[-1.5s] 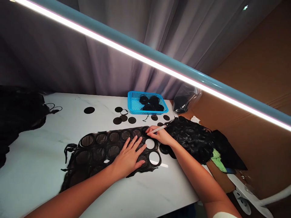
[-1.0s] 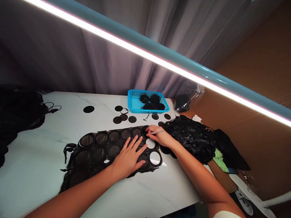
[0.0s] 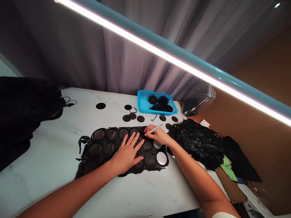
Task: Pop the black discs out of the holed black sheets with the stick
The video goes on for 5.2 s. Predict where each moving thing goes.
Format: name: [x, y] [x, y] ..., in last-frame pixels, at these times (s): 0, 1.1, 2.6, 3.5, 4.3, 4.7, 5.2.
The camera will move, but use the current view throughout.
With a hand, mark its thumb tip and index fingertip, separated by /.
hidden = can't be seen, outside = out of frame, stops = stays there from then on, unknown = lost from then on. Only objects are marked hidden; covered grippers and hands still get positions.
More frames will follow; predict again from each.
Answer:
thin white stick: [153, 130] [159, 144] [163, 162] [152, 165] [146, 191] [157, 143] [147, 146]
left hand: [142, 156]/[144, 141] [140, 167]/[147, 154] [141, 184]/[152, 171] [128, 188]/[137, 172] [127, 189]/[137, 175] [129, 186]/[138, 167] [129, 173]/[134, 156]
right hand: [145, 134]/[148, 136] [148, 147]/[154, 150] [152, 164]/[159, 170] [140, 165]/[139, 168] [137, 173]/[136, 176] [149, 139]/[147, 140] [136, 151]/[141, 156]

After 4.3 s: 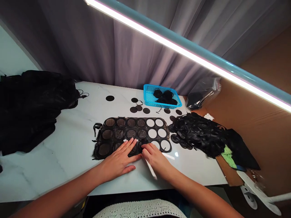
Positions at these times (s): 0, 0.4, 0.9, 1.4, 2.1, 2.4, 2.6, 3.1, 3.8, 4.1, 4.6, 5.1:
thin white stick: [151, 168] [161, 129] [152, 132] [151, 133] [153, 132] [153, 132] [152, 132] [167, 126] [154, 121] [149, 121] [153, 117] [139, 120]
left hand: [134, 166]/[143, 155] [137, 163]/[144, 149] [135, 154]/[140, 141] [136, 154]/[140, 140] [135, 153]/[140, 139] [135, 153]/[140, 140] [135, 153]/[140, 141] [135, 153]/[140, 141] [137, 141]/[139, 129] [137, 142]/[139, 129] [137, 141]/[139, 130] [127, 145]/[128, 130]
right hand: [143, 154]/[142, 157] [154, 126]/[152, 127] [142, 136]/[146, 140] [142, 136]/[145, 140] [143, 135]/[148, 139] [143, 136]/[147, 139] [142, 136]/[146, 139] [160, 124]/[158, 125] [144, 122]/[146, 125] [141, 124]/[145, 126] [151, 116]/[149, 118] [130, 125]/[133, 127]

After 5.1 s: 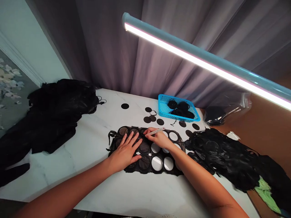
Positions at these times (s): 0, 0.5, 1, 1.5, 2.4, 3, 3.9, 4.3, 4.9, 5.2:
thin white stick: [155, 131] [153, 132] [154, 132] [149, 140] [155, 146] [154, 152] [156, 164] [151, 190] [145, 161] [143, 164]
right hand: [145, 135]/[148, 138] [145, 135]/[147, 137] [145, 136]/[149, 139] [143, 139]/[144, 142] [145, 150]/[150, 153] [152, 144]/[150, 146] [146, 169]/[148, 172] [146, 170]/[143, 173] [135, 164]/[133, 165] [132, 170]/[136, 173]

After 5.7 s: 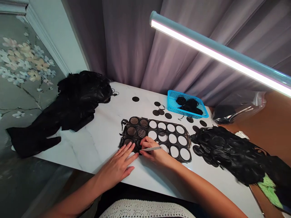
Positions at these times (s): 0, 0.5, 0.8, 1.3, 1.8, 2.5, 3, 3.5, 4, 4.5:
thin white stick: [151, 148] [147, 165] [163, 130] [152, 132] [152, 132] [162, 120] [160, 120] [170, 134] [175, 131] [230, 148]
left hand: [133, 165]/[139, 154] [132, 165]/[139, 154] [133, 163]/[139, 153] [136, 152]/[140, 140] [136, 151]/[141, 141] [136, 150]/[140, 140] [139, 141]/[142, 129] [131, 148]/[134, 138] [117, 147]/[119, 153] [129, 120]/[127, 120]
right hand: [141, 151]/[144, 154] [142, 152]/[139, 153] [156, 126]/[153, 126] [143, 135]/[146, 139] [142, 135]/[146, 139] [156, 118]/[154, 119] [154, 119]/[153, 121] [162, 130]/[162, 133] [163, 129]/[163, 133] [217, 141]/[217, 145]

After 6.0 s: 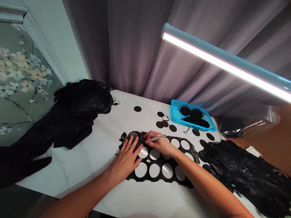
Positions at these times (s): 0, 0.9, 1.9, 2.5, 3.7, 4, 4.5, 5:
thin white stick: [156, 138] [154, 135] [148, 129] [143, 134] [178, 119] [193, 145] [220, 161] [212, 166]
black disc: [133, 135] [133, 135] [133, 135] [133, 135] [159, 114] [161, 139] [184, 149] [182, 153]
left hand: [140, 157]/[143, 145] [140, 156]/[143, 145] [135, 159]/[137, 146] [135, 158]/[136, 149] [132, 154]/[136, 149] [152, 156]/[154, 154] [190, 154]/[186, 155] [186, 155]/[182, 157]
right hand: [146, 142]/[150, 144] [145, 141]/[146, 142] [141, 131]/[141, 134] [135, 139]/[136, 141] [163, 115]/[162, 120] [173, 141]/[171, 145] [199, 153]/[193, 154] [193, 155]/[189, 158]

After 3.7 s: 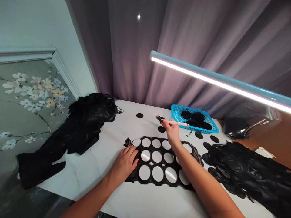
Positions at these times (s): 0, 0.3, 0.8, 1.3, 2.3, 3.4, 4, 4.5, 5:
thin white stick: [177, 123] [191, 145] [219, 161] [213, 166] [206, 175] [275, 191] [247, 197] [200, 169] [202, 160]
black disc: [160, 119] [163, 143] [189, 152] [187, 155] [184, 157] hidden hidden hidden hidden
thin black ring scrap: hidden hidden hidden hidden hidden [181, 150] [183, 153] [175, 153] [185, 157]
left hand: [136, 158]/[140, 154] [154, 158]/[155, 156] [189, 155]/[186, 157] [187, 156]/[183, 159] [183, 156]/[180, 161] [175, 150]/[174, 154] [177, 151]/[176, 156] [177, 150]/[173, 154] [170, 141]/[176, 144]
right hand: [163, 120]/[163, 124] [172, 143]/[171, 147] [197, 153]/[193, 155] [193, 156]/[190, 159] [188, 160]/[185, 162] [251, 168]/[248, 173] [208, 181]/[210, 187] [182, 166]/[186, 174] [192, 157]/[194, 162]

